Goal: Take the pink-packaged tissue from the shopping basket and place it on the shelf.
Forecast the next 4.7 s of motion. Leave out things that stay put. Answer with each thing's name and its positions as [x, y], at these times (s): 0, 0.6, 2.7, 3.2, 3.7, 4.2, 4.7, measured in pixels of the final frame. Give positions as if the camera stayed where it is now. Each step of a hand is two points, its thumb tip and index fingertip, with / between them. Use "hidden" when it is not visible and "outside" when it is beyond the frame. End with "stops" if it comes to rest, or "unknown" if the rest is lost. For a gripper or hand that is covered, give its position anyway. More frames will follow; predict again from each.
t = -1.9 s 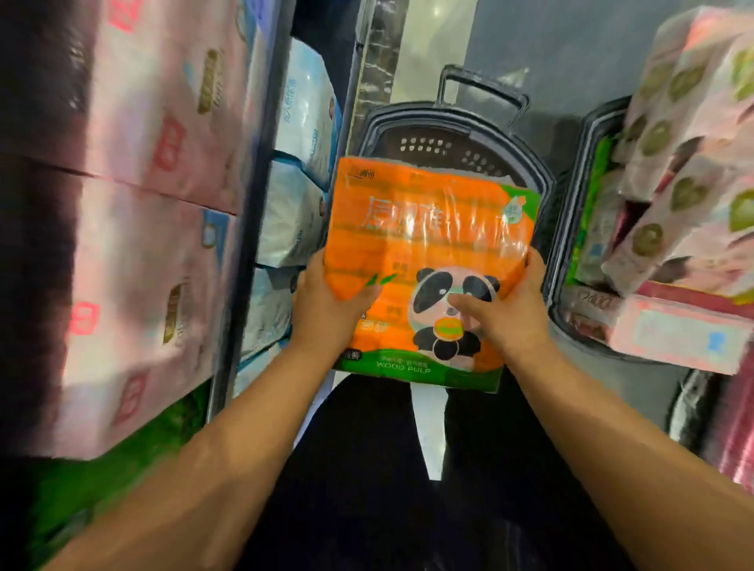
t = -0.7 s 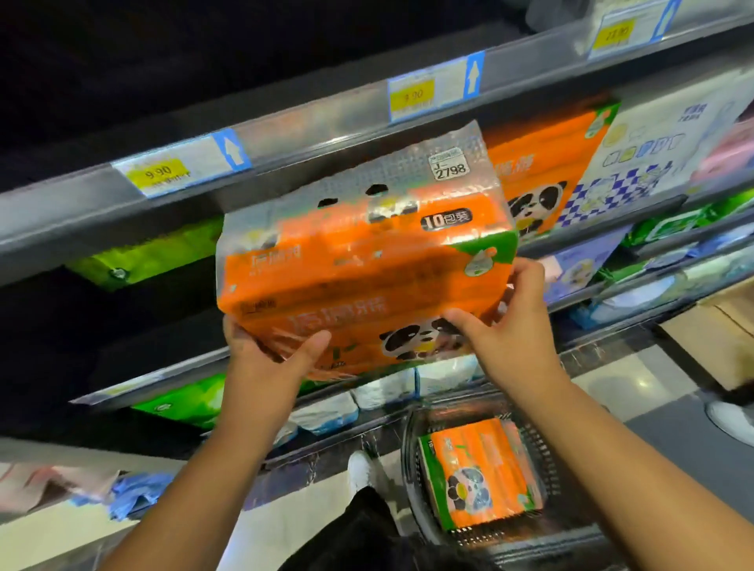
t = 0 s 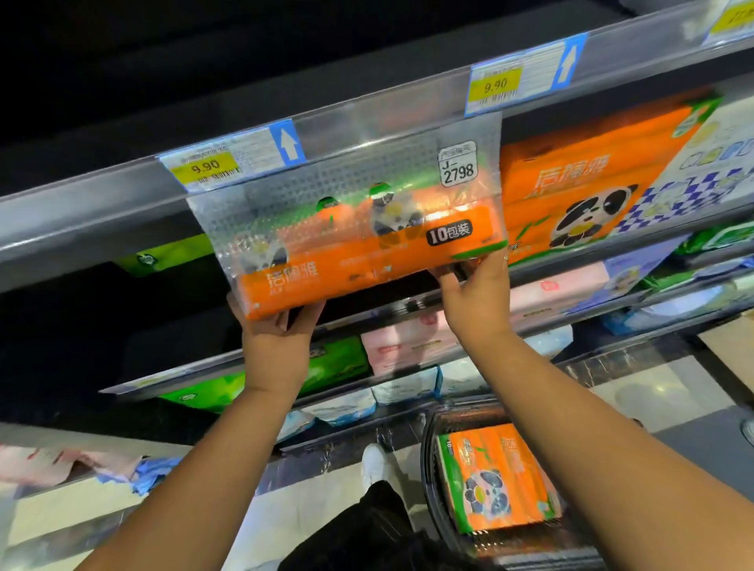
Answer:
orange panda tissue pack: [368, 247] [374, 226] [336, 147] [336, 144] [336, 141] [339, 149] [364, 185]
left hand: [324, 285]/[268, 274] [341, 263]/[290, 236] unknown
right hand: [432, 267]/[470, 219] [410, 269]/[439, 241] [380, 221]/[390, 183] unknown

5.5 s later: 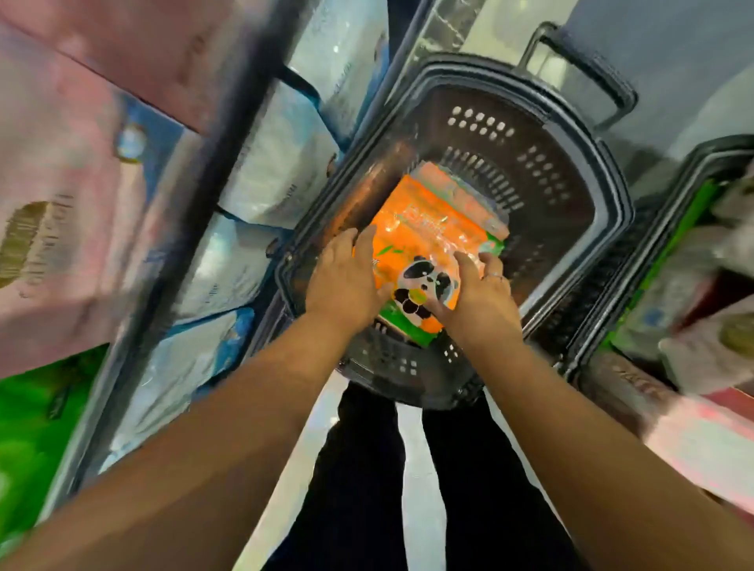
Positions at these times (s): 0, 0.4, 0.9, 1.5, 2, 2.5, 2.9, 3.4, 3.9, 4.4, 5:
orange panda tissue pack: [434, 253] [428, 253] [425, 253] [438, 289] hidden hidden hidden hidden hidden hidden hidden
left hand: [389, 282]/[368, 224] [390, 274]/[373, 224] [391, 259]/[356, 213] [376, 305]/[298, 240] unknown
right hand: [426, 295]/[460, 248] [419, 285]/[479, 280] [422, 280]/[475, 278] [453, 325]/[545, 301] unknown

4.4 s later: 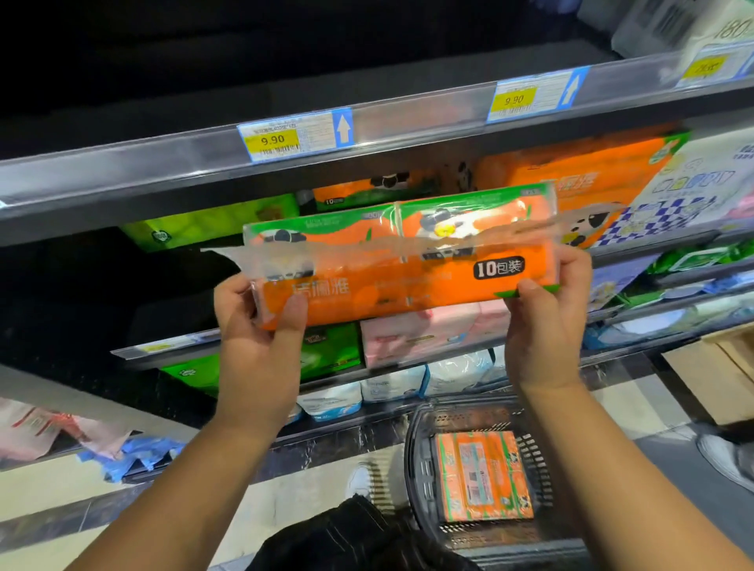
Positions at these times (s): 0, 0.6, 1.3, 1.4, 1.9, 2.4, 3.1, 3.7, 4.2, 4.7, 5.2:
orange panda tissue pack: [403, 265] [404, 235] [392, 234] [390, 229] [387, 223] [384, 215] [378, 201] [379, 198] [369, 191] stops
left hand: [301, 299]/[275, 285] [338, 246]/[296, 215] [349, 261]/[303, 228] [348, 255]/[305, 225] [349, 232]/[307, 208] [341, 249]/[322, 216] [359, 252]/[360, 211] [364, 253]/[356, 224] [450, 357]/[451, 314] [512, 459]/[528, 415] [502, 454]/[516, 429]
right hand: [510, 278]/[525, 249] [481, 206]/[481, 205] [408, 282]/[415, 251] [410, 280]/[414, 246] [410, 270]/[417, 227] [409, 272]/[406, 238] [411, 246]/[411, 220] [402, 248]/[405, 214] [485, 375]/[494, 341] [546, 491]/[570, 467] [513, 481]/[539, 486]

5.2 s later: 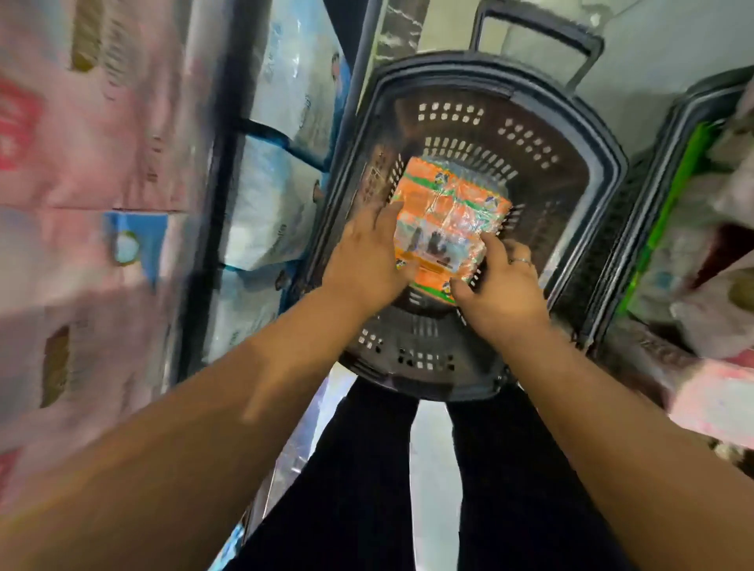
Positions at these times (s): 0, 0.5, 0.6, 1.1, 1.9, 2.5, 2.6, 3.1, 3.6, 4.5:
orange panda tissue pack: [448, 230] [445, 226] [447, 224] [443, 229] [439, 258] [383, 312] [367, 348] hidden hidden hidden
left hand: [412, 257]/[395, 197] [417, 233]/[392, 215] [419, 231]/[391, 216] [425, 230]/[391, 217] [412, 255]/[339, 224] [236, 484]/[63, 406] outside unknown
right hand: [456, 269]/[488, 224] [448, 242]/[485, 238] [446, 237]/[491, 236] [459, 235]/[480, 240] [454, 276]/[520, 280] [535, 482]/outside unknown

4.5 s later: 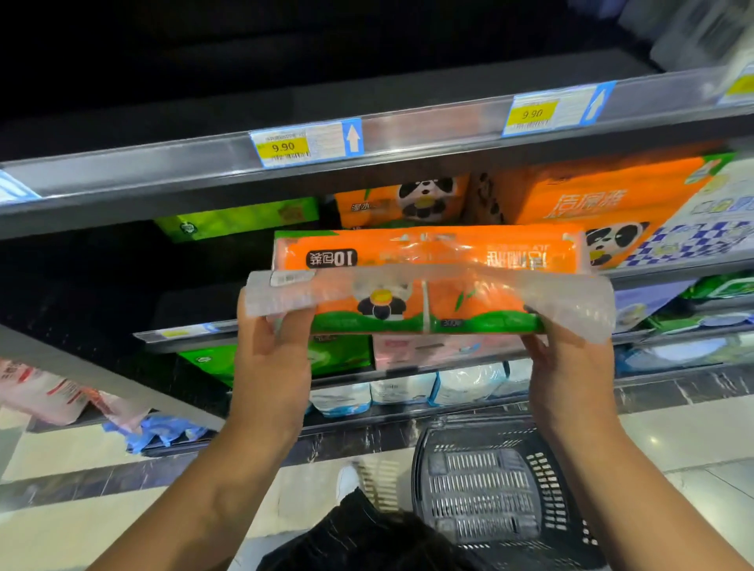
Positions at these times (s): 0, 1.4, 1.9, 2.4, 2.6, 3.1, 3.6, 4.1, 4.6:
orange panda tissue pack: [430, 283] [411, 232] [404, 230] stops
left hand: [311, 293]/[297, 270] [364, 255]/[329, 221] [369, 243]/[331, 207] [368, 239]/[341, 216] [370, 244]/[339, 199] [388, 305]/[396, 264] [487, 435]/[526, 388] outside outside
right hand: [516, 302]/[518, 295] [452, 278]/[474, 239] [429, 275]/[436, 241] [421, 266]/[434, 238] [424, 266]/[436, 237] [442, 313]/[456, 276] [537, 470]/[583, 438] outside outside

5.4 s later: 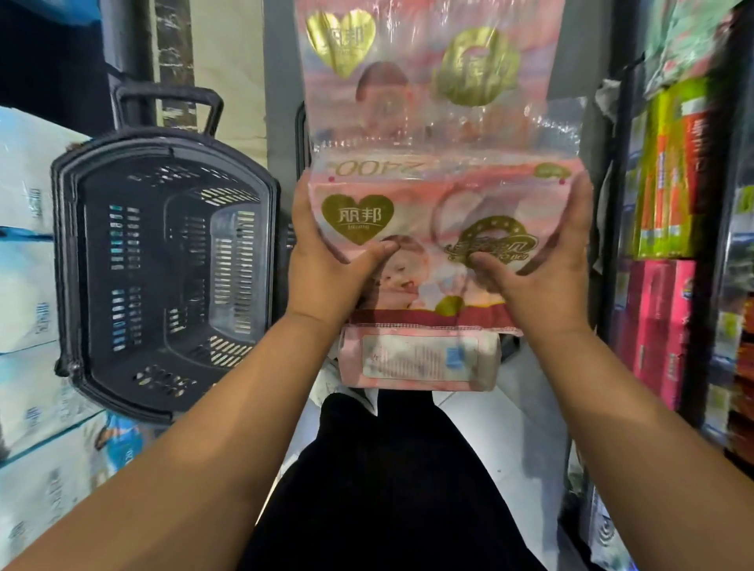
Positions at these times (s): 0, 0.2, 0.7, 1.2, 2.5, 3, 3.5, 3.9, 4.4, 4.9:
pink tissue pack with baby picture: [442, 241] [430, 238] outside hidden hidden hidden hidden hidden hidden hidden
left hand: [393, 245]/[311, 171] [367, 236]/[272, 165] outside unknown
right hand: [475, 252]/[586, 170] [472, 250]/[601, 157] outside/[55, 246] unknown

